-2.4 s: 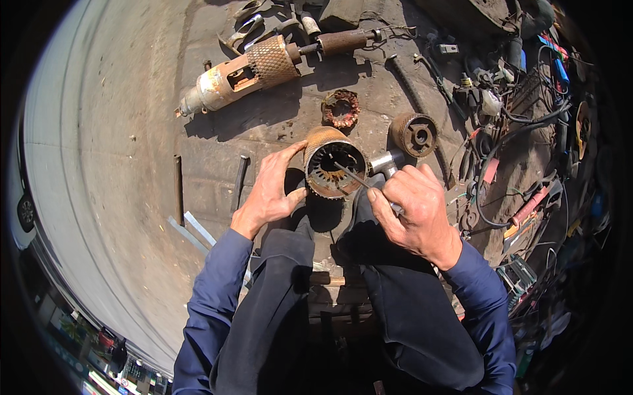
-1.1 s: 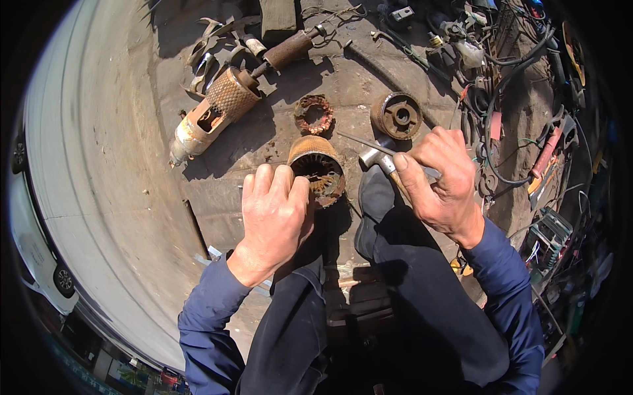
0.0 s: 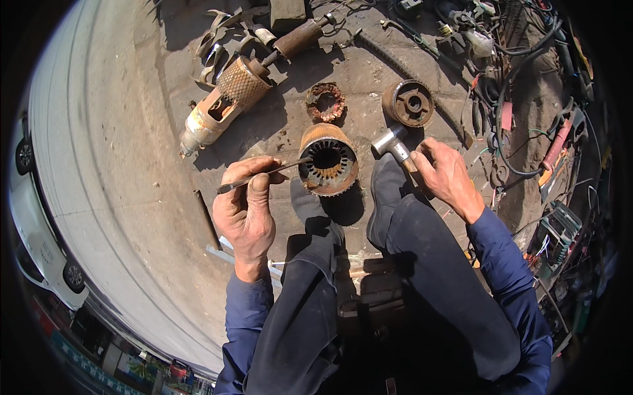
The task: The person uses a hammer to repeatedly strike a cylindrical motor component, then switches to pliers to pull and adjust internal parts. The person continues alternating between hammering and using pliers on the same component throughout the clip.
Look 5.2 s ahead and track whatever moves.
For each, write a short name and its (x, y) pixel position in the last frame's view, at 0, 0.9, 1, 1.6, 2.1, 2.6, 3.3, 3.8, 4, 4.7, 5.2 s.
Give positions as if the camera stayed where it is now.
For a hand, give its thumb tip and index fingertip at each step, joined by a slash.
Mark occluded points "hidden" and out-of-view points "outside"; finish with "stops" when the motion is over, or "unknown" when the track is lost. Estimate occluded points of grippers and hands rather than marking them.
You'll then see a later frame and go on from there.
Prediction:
thin metal punch rod: (265, 173) (287, 166) (294, 173) hidden hidden (281, 168) hidden hidden hidden (275, 173) (296, 182)
steel-headed hammer with wooden handle: (394, 145) (390, 144) (393, 147) (365, 152) (376, 155) (390, 134) (350, 203) (346, 184) (362, 153) (372, 139) (367, 141)
left hand: (264, 177)/(265, 160) (296, 162)/(298, 154) (306, 162)/(309, 155) (325, 175)/(331, 152) (317, 171)/(324, 152) (300, 159)/(299, 155) (324, 177)/(326, 156) (327, 176)/(325, 154) (313, 174)/(319, 154) (290, 162)/(289, 160) (302, 166)/(305, 162)
right hand: (418, 155)/(424, 153) (396, 163)/(400, 170) (399, 169)/(405, 175) (408, 205)/(415, 182) (409, 206)/(412, 187) (409, 194)/(419, 186) (389, 240)/(407, 213) (382, 212)/(400, 193) (394, 200)/(409, 190) (402, 192)/(410, 178) (397, 194)/(410, 182)

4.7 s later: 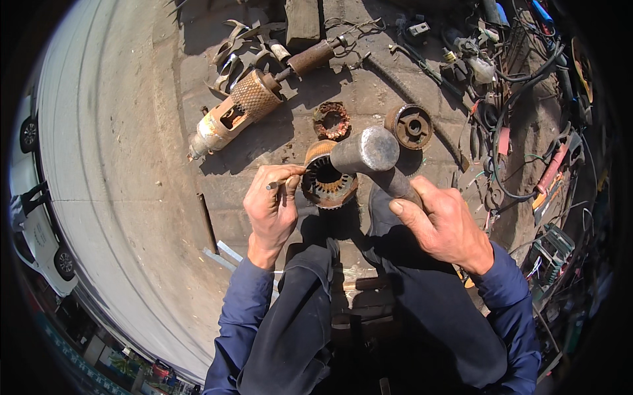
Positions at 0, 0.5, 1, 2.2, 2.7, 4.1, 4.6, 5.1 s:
thin metal punch rod: (282, 183) (300, 192) hidden (318, 173) stops
steel-headed hammer with wooden handle: (372, 158) (368, 159) (311, 215) (378, 156) (384, 162) stops
left hand: (295, 174)/(295, 172) (306, 179)/(309, 175) (318, 191)/(319, 176) (316, 182)/(312, 158) (339, 198)/(308, 142) (343, 196)/(327, 142) (320, 207)/(315, 146) (340, 200)/(300, 156)
right hand: (396, 208)/(405, 195) (392, 209)/(404, 199) (362, 245)/(382, 226) (393, 186)/(404, 195) (394, 184)/(401, 169) (422, 143)/(427, 142) (454, 205)/(468, 198) (453, 203)/(467, 193)

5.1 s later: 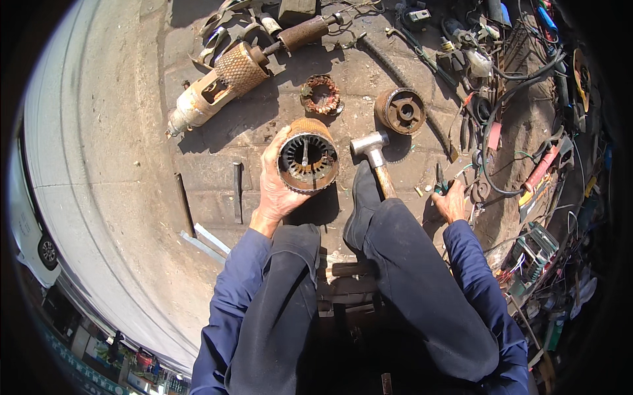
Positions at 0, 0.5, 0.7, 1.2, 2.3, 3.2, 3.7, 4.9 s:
rusty cylindrical motor stator housing: (308, 157) (287, 154) (287, 154) (290, 154) (281, 142) (276, 141) (277, 141) (260, 132)
thin metal punch rod: (306, 152) (306, 152) (306, 152) (306, 152) (290, 144) (298, 160) (300, 177) (252, 156)
teal-handled needle-nose pliers: (440, 183) (445, 183) (392, 171) (340, 169) (299, 168) (311, 173) (316, 167) (411, 170)
left hand: (325, 183)/(285, 134) (299, 190)/(259, 123) (320, 188)/(259, 137) (314, 176)/(262, 131) (280, 166)/(274, 105) (271, 166)/(272, 111) (268, 168)/(270, 112) (266, 154)/(263, 146)
right hand: (438, 193)/(453, 184) (449, 188)/(438, 185) (397, 188)/(394, 185) (360, 190)/(365, 190) (332, 177)/(332, 199) (322, 187)/(316, 206) (312, 197)/(319, 200) (405, 180)/(410, 183)

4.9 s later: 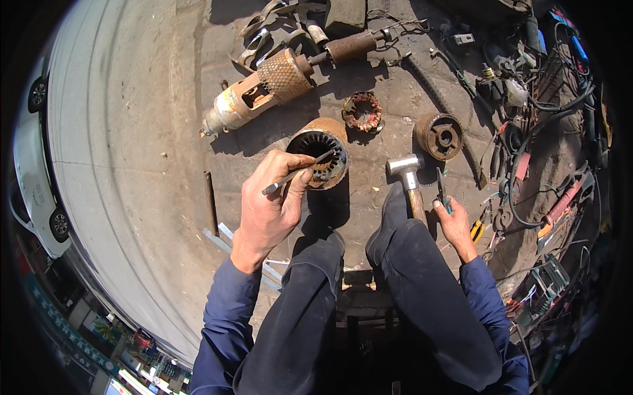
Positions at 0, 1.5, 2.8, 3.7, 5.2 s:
thin metal punch rod: (297, 173) (349, 163) (352, 160) (306, 142) (305, 149)
steel-headed hammer with wooden handle: (407, 170) (407, 175) (399, 157) (419, 149) (410, 153)
teal-handled needle-nose pliers: (442, 195) hidden (436, 237) (436, 237) hidden
left hand: (309, 171)/(307, 163) (339, 163)/(345, 154) (341, 168)/(344, 154) (321, 144)/(318, 142) (319, 149)/(319, 144)
right hand: (434, 203)/(438, 206) (425, 226)/(430, 208) (421, 213)/(436, 204) (432, 213)/(442, 203) (423, 219)/(438, 209)

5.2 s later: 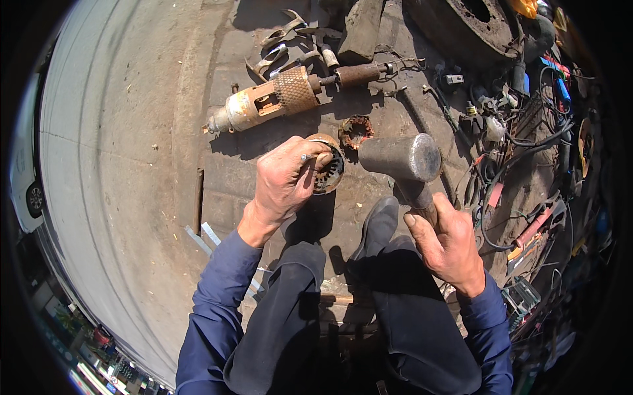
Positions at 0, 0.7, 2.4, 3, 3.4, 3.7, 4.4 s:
thin metal punch rod: (308, 157) (336, 163) (327, 164) hidden hidden hidden (298, 141)
steel-headed hammer with wooden handle: (404, 165) (392, 173) (391, 163) (373, 177) (355, 178) (358, 159) (385, 154)
left hand: (325, 157)/(325, 152) (329, 167)/(336, 157) (331, 160)/(331, 153) (328, 166)/(335, 150) (332, 167)/(335, 147) (325, 163)/(334, 147) (315, 143)/(311, 142)
right hand: (409, 222)/(421, 214) (405, 228)/(416, 214) (405, 215)/(415, 211) (393, 231)/(412, 216) (385, 229)/(414, 222) (390, 205)/(406, 200) (404, 209)/(420, 207)

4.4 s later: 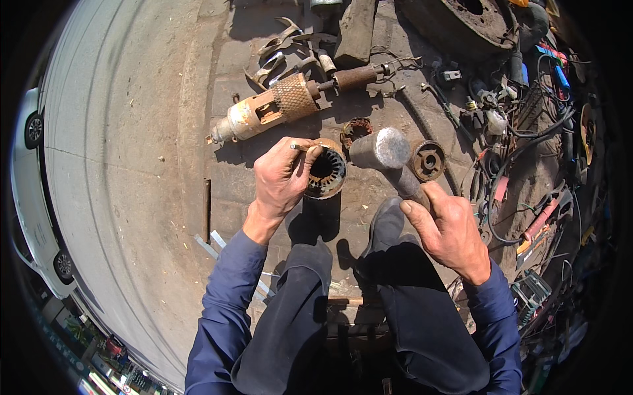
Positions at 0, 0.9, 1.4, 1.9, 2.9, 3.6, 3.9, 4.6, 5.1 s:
thin metal punch rod: (299, 147) hidden hidden (306, 160) hidden hidden hidden (287, 154) (311, 167)
steel-headed hammer with wooden handle: (385, 155) (360, 162) (351, 184) (379, 146) (372, 163) (336, 162) (354, 183) (382, 139) (369, 147)
left hand: (316, 149)/(312, 148) (323, 170)/(327, 154) (325, 170)/(331, 149) (317, 160)/(318, 153) (322, 161)/(322, 151) (321, 169)/(323, 152) (324, 171)/(324, 154) (309, 151)/(302, 151) (319, 162)/(316, 157)
right hand: (406, 208)/(422, 206) (391, 218)/(410, 201) (379, 219)/(398, 207) (402, 199)/(418, 195) (399, 220)/(414, 202) (370, 200)/(394, 195) (370, 225)/(389, 204) (402, 197)/(416, 195) (393, 204)/(409, 199)

